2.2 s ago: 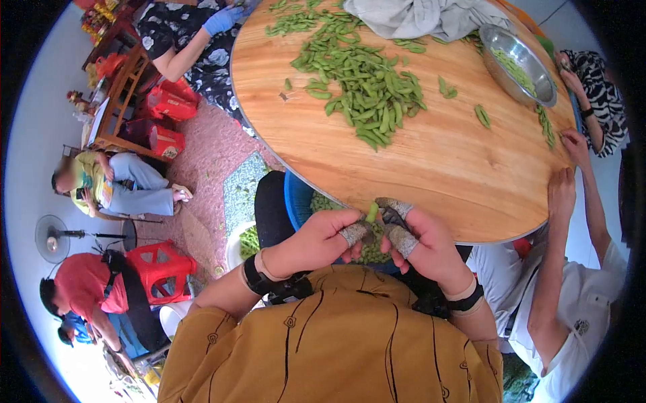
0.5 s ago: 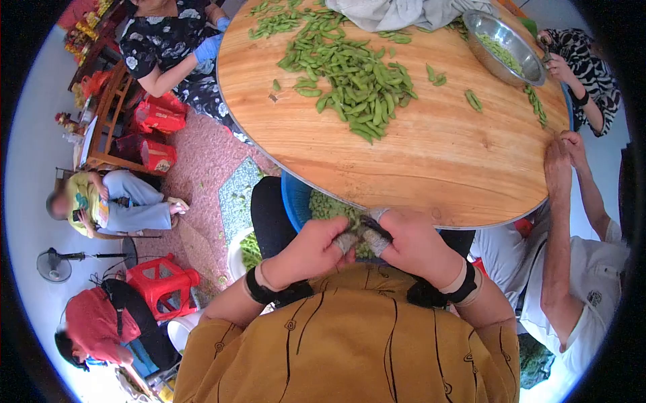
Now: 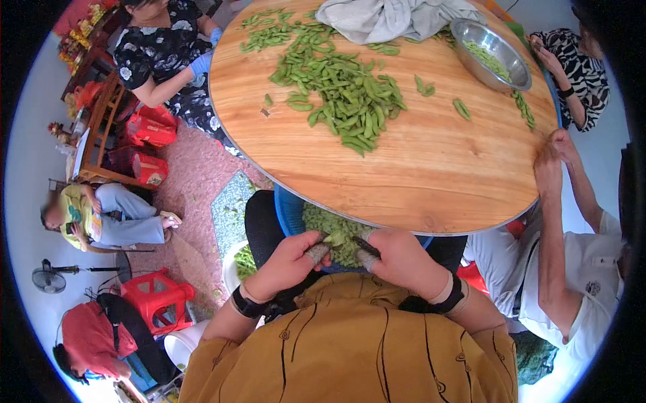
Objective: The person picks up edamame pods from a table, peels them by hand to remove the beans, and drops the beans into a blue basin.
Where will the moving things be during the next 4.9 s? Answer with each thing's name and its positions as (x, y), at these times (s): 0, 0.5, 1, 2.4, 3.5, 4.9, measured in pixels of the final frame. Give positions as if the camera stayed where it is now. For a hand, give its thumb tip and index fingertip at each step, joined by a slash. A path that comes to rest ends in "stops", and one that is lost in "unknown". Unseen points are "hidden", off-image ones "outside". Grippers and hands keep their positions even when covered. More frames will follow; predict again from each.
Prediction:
green edamame pod: (337, 240) (354, 263) (349, 248) hidden hidden hidden
green edamame pod: hidden hidden hidden (388, 138) (360, 222) (335, 242)
small black peeling blade: (365, 245) (373, 242) (368, 238) (407, 136) (378, 222) (354, 242)
left hand: (328, 252)/(335, 255) (355, 274)/(358, 279) (335, 264)/(343, 258) (311, 236)/(308, 225) (350, 240)/(349, 227) (320, 248)/(323, 248)
right hand: (362, 258)/(363, 246) (358, 263)/(357, 254) (358, 253)/(367, 235) (394, 147)/(400, 140) (375, 234)/(361, 222) (358, 253)/(363, 242)

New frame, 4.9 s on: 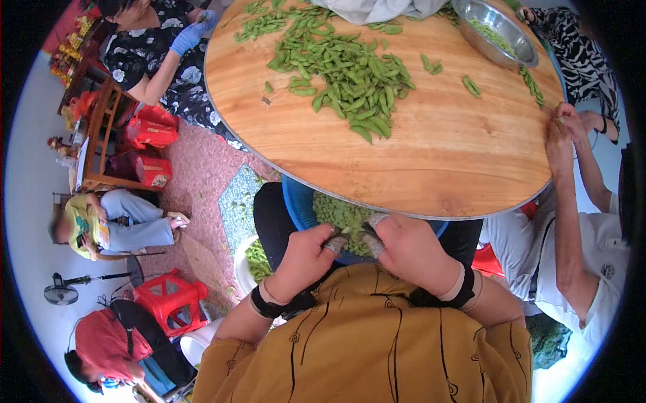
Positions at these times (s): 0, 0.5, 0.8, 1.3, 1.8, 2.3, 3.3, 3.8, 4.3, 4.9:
green edamame pod: (350, 233) (354, 246) (255, 250) hidden hidden hidden hidden hidden hidden hidden
green edamame pod: (361, 133) (361, 133) (361, 133) (355, 184) (361, 205) (363, 225) (362, 242) (361, 253) (291, 239) hidden
green edamame pod: hidden hidden hidden (364, 126) (364, 126) (364, 126) (364, 126) (364, 126) (364, 126) (359, 157)
small black peeling blade: (370, 232) (389, 229) (382, 174) (389, 183) (385, 215) (379, 227) (379, 236) (379, 237) (380, 219) (382, 166)
left hand: (334, 240)/(337, 240) (346, 256)/(352, 254) (261, 252)/(252, 248) (349, 209)/(362, 204) (347, 227)/(362, 214) (357, 252)/(357, 244) (350, 255)/(357, 251) (358, 263)/(361, 259) (291, 252)/(283, 251) (332, 210)/(337, 201)
right hand: (375, 244)/(380, 231) (372, 247)/(373, 238) (371, 187)/(382, 174) (369, 201)/(378, 182) (386, 238)/(371, 212) (382, 238)/(366, 232) (378, 247)/(381, 232) (378, 250)/(378, 244) (372, 237)/(371, 218) (373, 176)/(382, 160)

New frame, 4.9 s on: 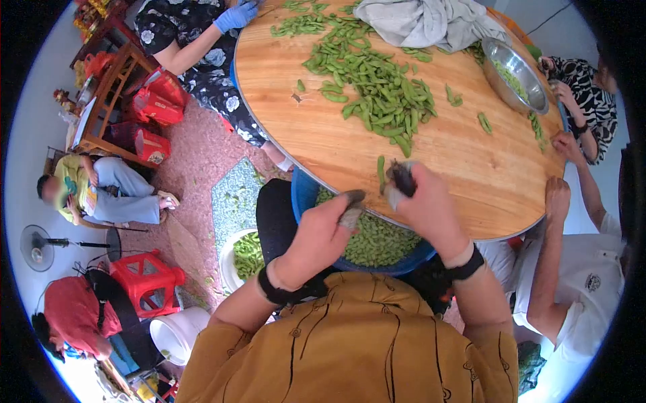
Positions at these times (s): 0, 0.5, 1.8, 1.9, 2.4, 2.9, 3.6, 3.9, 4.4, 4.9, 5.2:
green edamame pod: (382, 168) (374, 207) (379, 227) (380, 230) (357, 247) (357, 245) (386, 260) (407, 180) hidden hidden hidden
green edamame pod: hidden (404, 145) (404, 145) (404, 145) (404, 145) (404, 145) (404, 145) (404, 145) (402, 141) (401, 212) (396, 208)
small black peeling blade: (403, 179) (397, 216) (397, 232) (401, 232) (382, 249) (392, 242) (413, 246) (426, 228) (415, 144) (428, 201) (418, 218)
left hand: (352, 213)/(357, 205) (359, 221)/(363, 207) (371, 239)/(373, 245) (371, 241)/(373, 251) (344, 262)/(347, 265) (352, 263)/(360, 264) (381, 265)/(376, 263) (391, 203)/(392, 192) (245, 177)/(240, 175) (369, 224)/(389, 203) (368, 233)/(389, 217)
right hand: (393, 187)/(403, 174) (392, 231)/(383, 215) (395, 241)/(385, 239) (396, 245)/(385, 241) (383, 260)/(388, 247) (389, 254)/(396, 244) (399, 261)/(398, 257) (418, 239)/(423, 231) (407, 155)/(420, 147) (413, 213)/(411, 209) (417, 234)/(407, 207)

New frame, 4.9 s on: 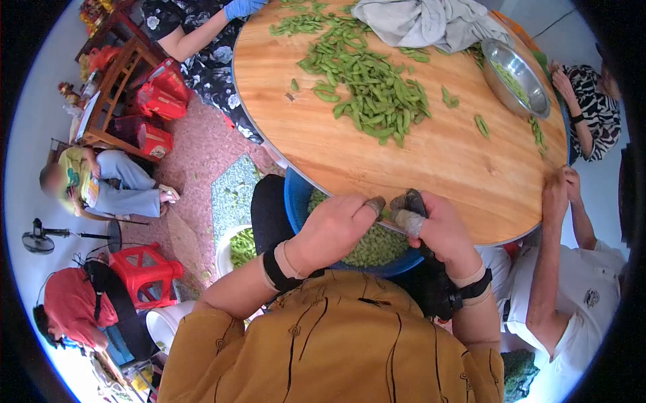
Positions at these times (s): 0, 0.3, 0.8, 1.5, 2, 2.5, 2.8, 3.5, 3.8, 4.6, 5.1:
green edamame pod: (387, 213) (381, 209) (388, 232) (374, 228) (360, 246) (346, 245) (358, 264) hidden hidden hidden hidden
green edamame pod: hidden hidden hidden hidden hidden hidden hidden (399, 140) (394, 179) (382, 225) (370, 217)
small black peeling blade: (415, 203) (403, 220) (404, 234) (388, 235) (379, 249) (370, 246) (379, 249) (407, 141) (424, 187) (405, 222) (395, 219)
left hand: (354, 224)/(374, 204) (352, 233)/(374, 217) (364, 246)/(365, 241) (361, 244)/(358, 239) (340, 252)/(347, 250) (328, 241)/(326, 247) (362, 273)/(364, 268) (276, 230)/(265, 223) (375, 200)/(381, 191) (378, 223)/(383, 229) (363, 226)/(366, 233)
right hand: (398, 215)/(397, 211) (401, 236)/(392, 208) (401, 246)/(385, 228) (384, 243)/(376, 241) (380, 253)/(389, 238) (370, 253)/(375, 241) (365, 261)/(373, 252) (402, 146)/(409, 140) (403, 195)/(409, 184) (398, 229)/(397, 216) (383, 233)/(379, 226)

